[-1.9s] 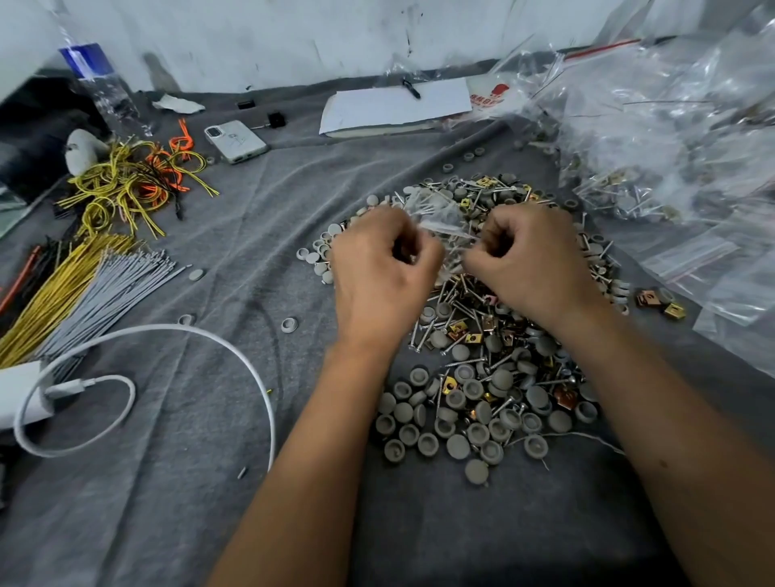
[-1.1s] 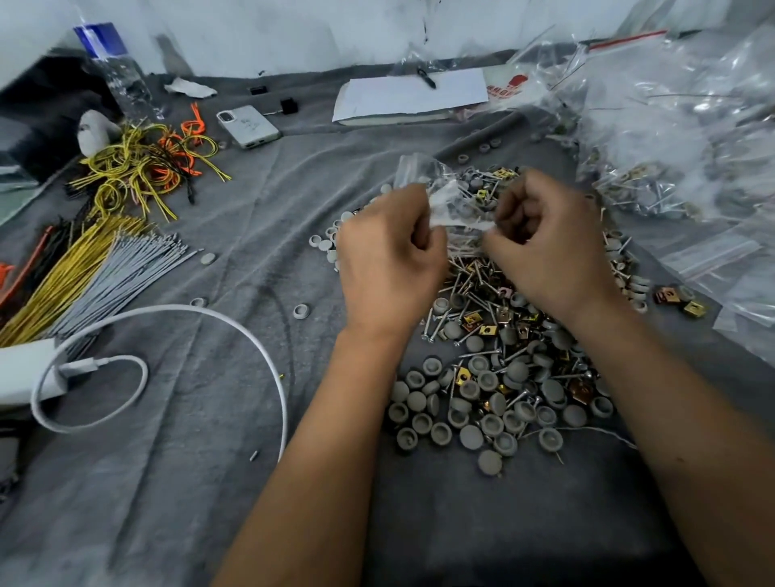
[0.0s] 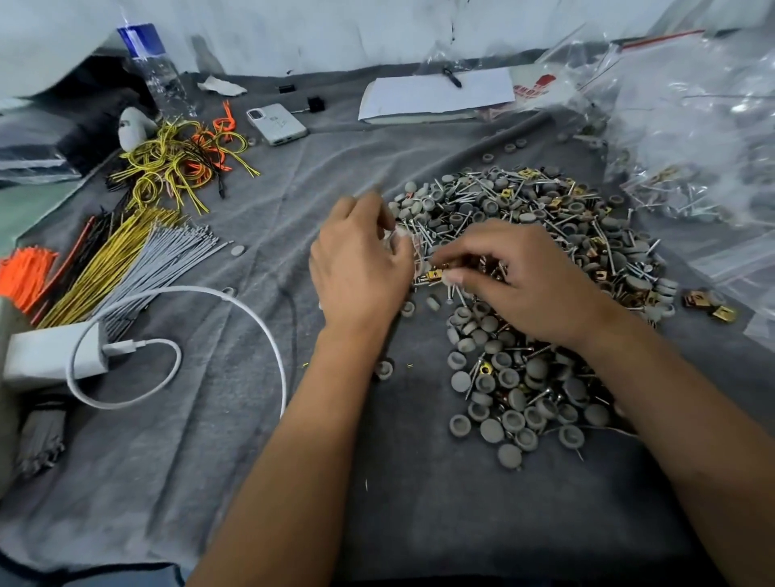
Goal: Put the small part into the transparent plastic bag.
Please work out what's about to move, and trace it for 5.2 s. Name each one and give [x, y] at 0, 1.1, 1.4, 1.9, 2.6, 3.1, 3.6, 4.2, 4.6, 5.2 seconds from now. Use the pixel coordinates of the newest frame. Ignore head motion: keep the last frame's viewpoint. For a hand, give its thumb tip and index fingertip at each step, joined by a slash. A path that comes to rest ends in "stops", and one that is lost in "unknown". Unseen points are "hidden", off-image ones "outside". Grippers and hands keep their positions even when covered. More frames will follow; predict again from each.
small transparent plastic bag: [409, 246] [438, 256] [443, 253] [445, 251] [447, 247] [450, 244] [450, 242] [459, 247] [445, 240] [451, 246]
left hand: [395, 232]/[387, 229] [423, 229]/[417, 237] [422, 228]/[418, 234] [426, 232]/[422, 235] [424, 227]/[420, 234] [435, 224]/[427, 228] [429, 225]/[427, 225] [442, 228]/[437, 230] [418, 216]/[417, 215] [437, 225]/[431, 219]
right hand: [446, 274]/[432, 260] [461, 243]/[480, 239] [450, 327]/[453, 311] [459, 273]/[460, 258] [453, 291]/[458, 282] [453, 350]/[459, 320] [457, 308]/[454, 295] [478, 228]/[486, 215] [455, 326]/[461, 306] [464, 258]/[465, 241]

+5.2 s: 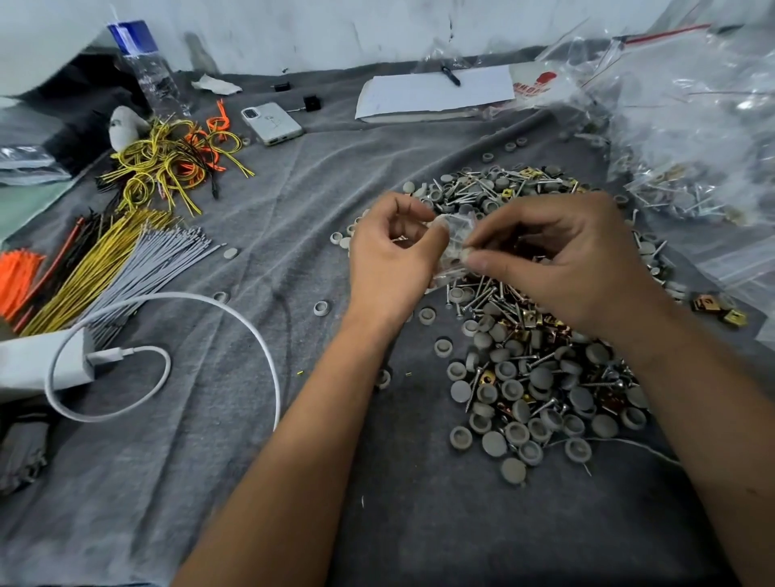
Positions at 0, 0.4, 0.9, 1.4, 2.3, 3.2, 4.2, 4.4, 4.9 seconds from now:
small transparent plastic bag: [451, 248] [459, 251] [453, 249] [444, 244] [455, 252] [433, 236] [429, 235] [428, 235] [448, 240]
grey plastic cap: [466, 254] [472, 232] hidden hidden hidden hidden hidden hidden hidden
left hand: [437, 227]/[430, 220] [446, 228]/[436, 227] [431, 224]/[427, 219] [418, 221]/[413, 217] [437, 228]/[430, 220] [407, 214]/[404, 212] [405, 215]/[402, 212] [406, 215]/[403, 214] [433, 222]/[427, 215]
right hand: [465, 262]/[465, 244] [476, 238]/[484, 222] [484, 224]/[493, 216] [431, 366]/[437, 349] [472, 239]/[479, 224] [439, 321]/[472, 306] [475, 253]/[473, 251] [479, 238]/[469, 231] [456, 261]/[466, 248]

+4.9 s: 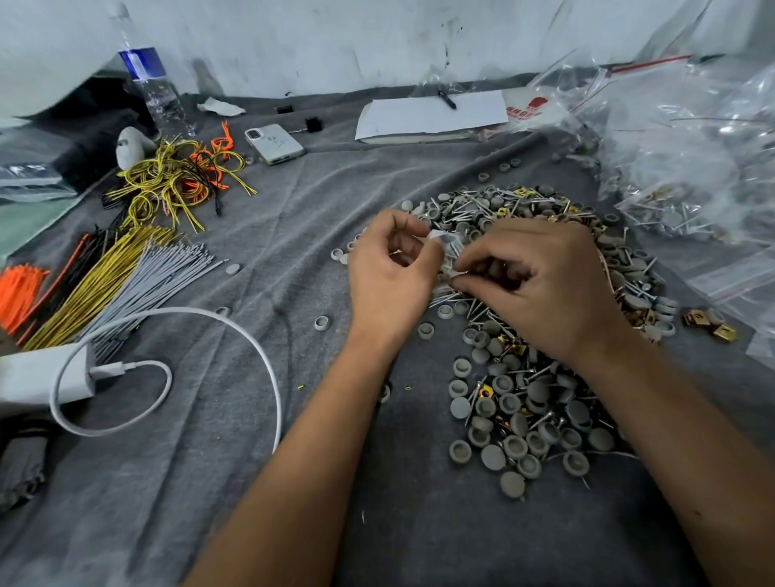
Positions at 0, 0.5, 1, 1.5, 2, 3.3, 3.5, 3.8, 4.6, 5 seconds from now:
silver screw: hidden hidden hidden hidden hidden hidden [447, 299] [468, 249] hidden hidden
silver screw: hidden hidden hidden hidden hidden hidden hidden hidden [485, 309] [482, 256]
left hand: [431, 240]/[426, 233] [423, 234]/[418, 235] [420, 235]/[416, 233] [429, 240]/[422, 233] [417, 233]/[411, 231] [410, 232]/[408, 230] [414, 235]/[411, 230] [429, 239]/[424, 232] [418, 233]/[414, 231] [419, 233]/[415, 231]
right hand: [454, 277]/[463, 264] [493, 234]/[488, 221] [483, 249]/[478, 239] [463, 265]/[456, 251] [483, 249]/[478, 240] [448, 332]/[466, 304] [455, 290]/[463, 276] [464, 255]/[474, 239] [476, 316]/[483, 304] [488, 259]/[490, 249]

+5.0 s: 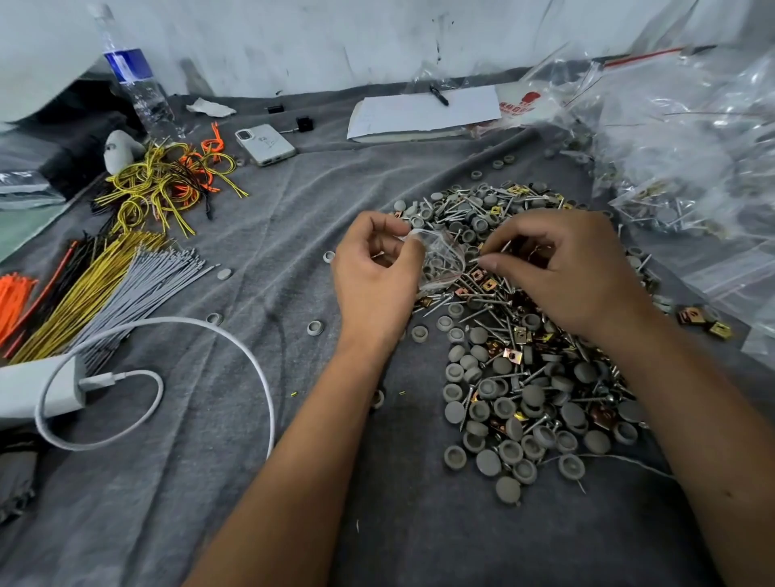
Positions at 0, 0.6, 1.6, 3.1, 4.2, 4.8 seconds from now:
small transparent plastic bag: [440, 261] [452, 265] [447, 263] [414, 246] [467, 282] [467, 287]
brass metal clip: hidden hidden hidden [448, 259] [460, 254] [465, 249]
left hand: [411, 235]/[407, 233] [441, 242]/[433, 238] [425, 238]/[421, 235] [375, 229]/[374, 227] [468, 257]/[463, 246] [461, 259]/[462, 255]
right hand: [481, 260]/[483, 251] [456, 259]/[465, 247] [460, 250]/[470, 239] [455, 254]/[445, 271] [466, 249]/[471, 244] [472, 248]/[463, 240]

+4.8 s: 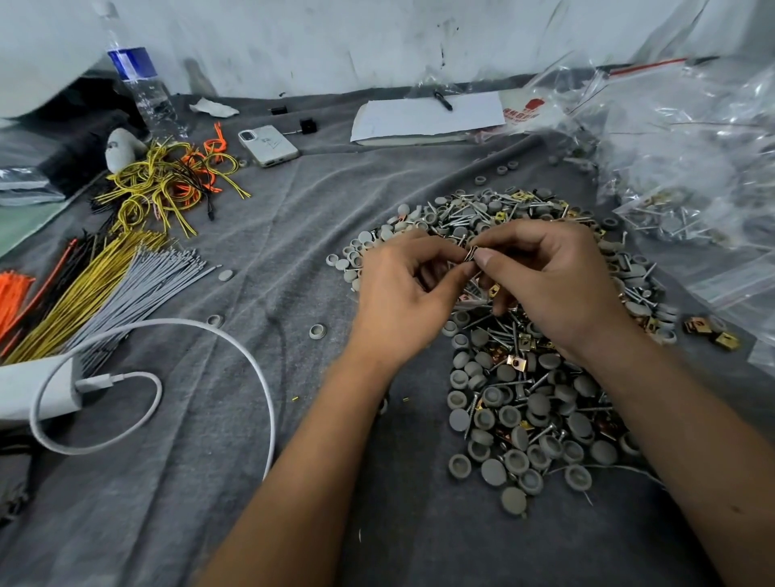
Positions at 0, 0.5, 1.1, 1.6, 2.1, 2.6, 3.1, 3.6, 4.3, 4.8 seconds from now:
small transparent plastic bag: [472, 293] [469, 295] [467, 306] [465, 309] [468, 307] [469, 311] [474, 301] [476, 306] [468, 291] [471, 294]
left hand: [467, 265]/[468, 261] [458, 264]/[468, 265] [458, 270]/[463, 279] [454, 274]/[462, 285] [459, 274]/[463, 274] [457, 284]/[458, 286] [463, 265]/[468, 276] [461, 276]/[463, 289] [456, 253]/[461, 260] [460, 262]/[463, 269]
right hand: [478, 254]/[470, 246] [478, 259]/[469, 247] [478, 267]/[469, 252] [478, 274]/[468, 254] [477, 268]/[471, 236] [474, 273]/[463, 248] [480, 254]/[468, 235] [477, 262]/[466, 247] [480, 255]/[472, 234] [486, 256]/[470, 241]

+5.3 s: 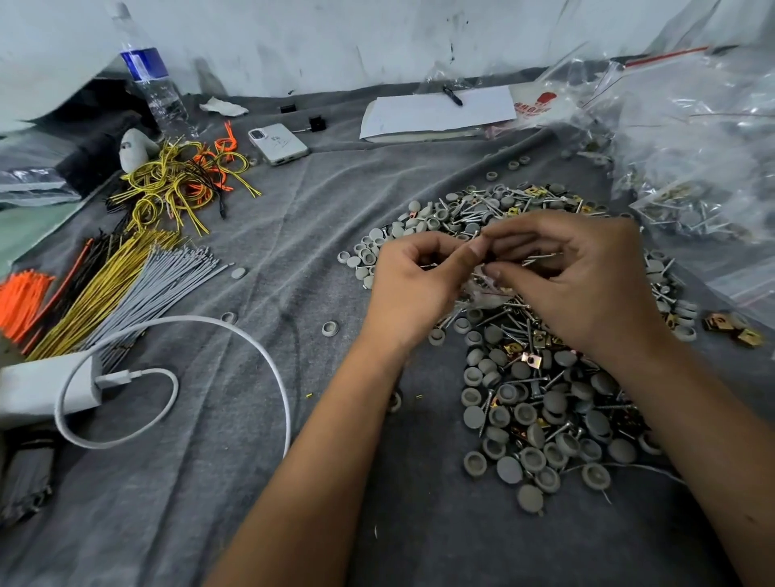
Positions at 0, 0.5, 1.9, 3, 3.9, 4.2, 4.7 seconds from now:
small transparent plastic bag: [483, 292] [482, 294] [472, 302] [480, 297] [475, 270] [475, 270] [476, 284]
left hand: [478, 243]/[479, 265] [477, 251]/[487, 265] [470, 250]/[472, 262] [467, 272]/[476, 270] [446, 255]/[458, 223] [439, 250]/[453, 231] [443, 262]/[462, 245]
right hand: [486, 268]/[485, 230] [483, 255]/[492, 217] [484, 258]/[476, 231] [493, 261]/[488, 263] [499, 249]/[482, 235] [503, 243]/[498, 228] [480, 268]/[485, 254]

